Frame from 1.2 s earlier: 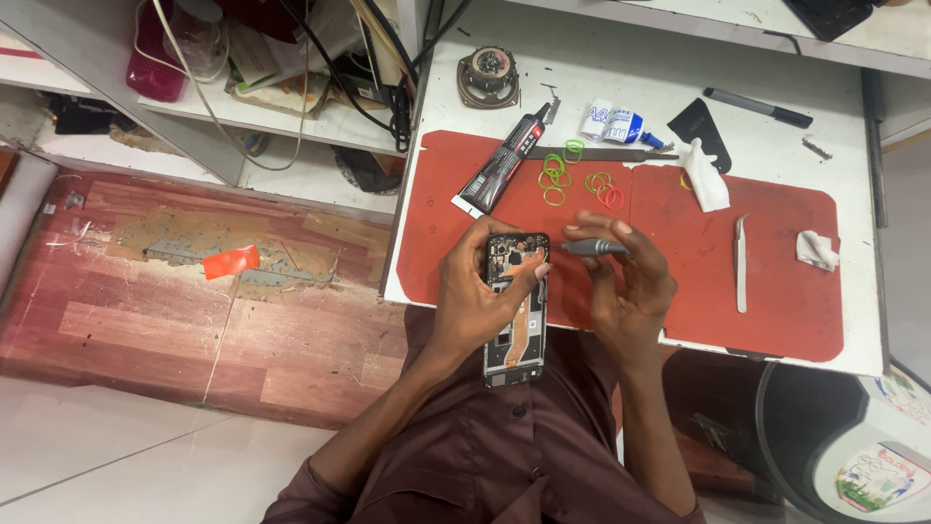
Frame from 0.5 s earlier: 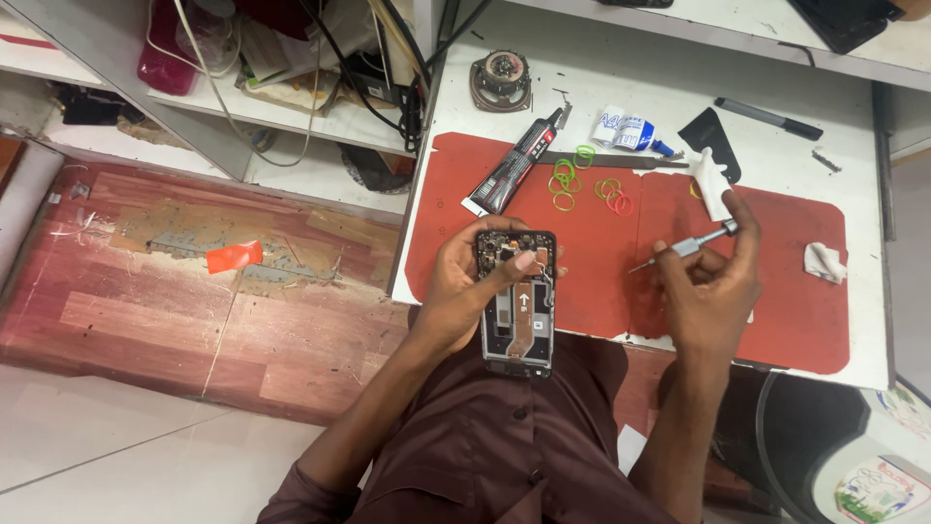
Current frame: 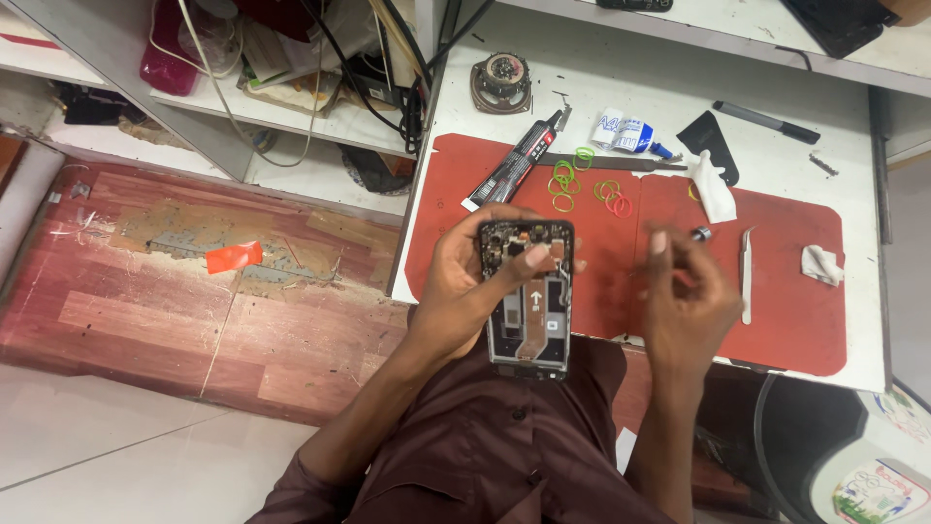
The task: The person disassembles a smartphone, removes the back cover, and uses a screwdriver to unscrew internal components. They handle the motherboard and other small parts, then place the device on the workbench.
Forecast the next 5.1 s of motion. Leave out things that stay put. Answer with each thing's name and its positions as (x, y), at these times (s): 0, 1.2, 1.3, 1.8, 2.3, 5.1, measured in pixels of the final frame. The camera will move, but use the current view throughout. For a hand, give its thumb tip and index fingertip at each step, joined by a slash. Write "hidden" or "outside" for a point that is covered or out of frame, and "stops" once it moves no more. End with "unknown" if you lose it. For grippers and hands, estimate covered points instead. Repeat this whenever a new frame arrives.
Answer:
opened smartphone with exposed internals: (527, 298) (614, 256) (615, 253) (581, 263) (560, 256) hidden
left hand: (537, 253)/(535, 228) (535, 256)/(564, 238) (538, 256)/(550, 235) (553, 269)/(550, 206) (529, 258)/(532, 204) unknown
right hand: (652, 241)/(650, 229) (657, 261)/(625, 263) (661, 259)/(631, 271) (633, 275)/(623, 239) (618, 238)/(661, 160) (570, 224)/(576, 197)

